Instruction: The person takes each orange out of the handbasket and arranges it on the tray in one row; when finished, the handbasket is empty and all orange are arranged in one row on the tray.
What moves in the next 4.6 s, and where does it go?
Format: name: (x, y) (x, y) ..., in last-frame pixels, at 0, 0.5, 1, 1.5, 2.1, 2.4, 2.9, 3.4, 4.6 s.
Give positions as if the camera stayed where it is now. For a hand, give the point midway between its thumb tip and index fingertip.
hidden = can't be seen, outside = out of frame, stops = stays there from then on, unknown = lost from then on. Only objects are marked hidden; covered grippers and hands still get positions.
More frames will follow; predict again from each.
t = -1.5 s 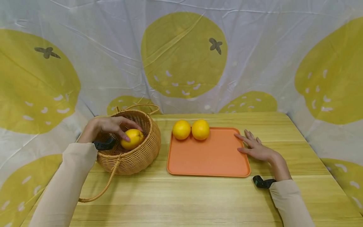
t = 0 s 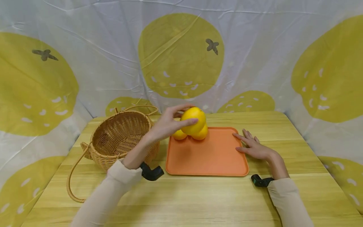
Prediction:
orange: (193, 120) (223, 134) (223, 136) (222, 135) (223, 134) (221, 133) (217, 129) (217, 129) hidden
left hand: (192, 114) (222, 126) (222, 129) (219, 130) (222, 133) (220, 132) (216, 127) (217, 126) unknown

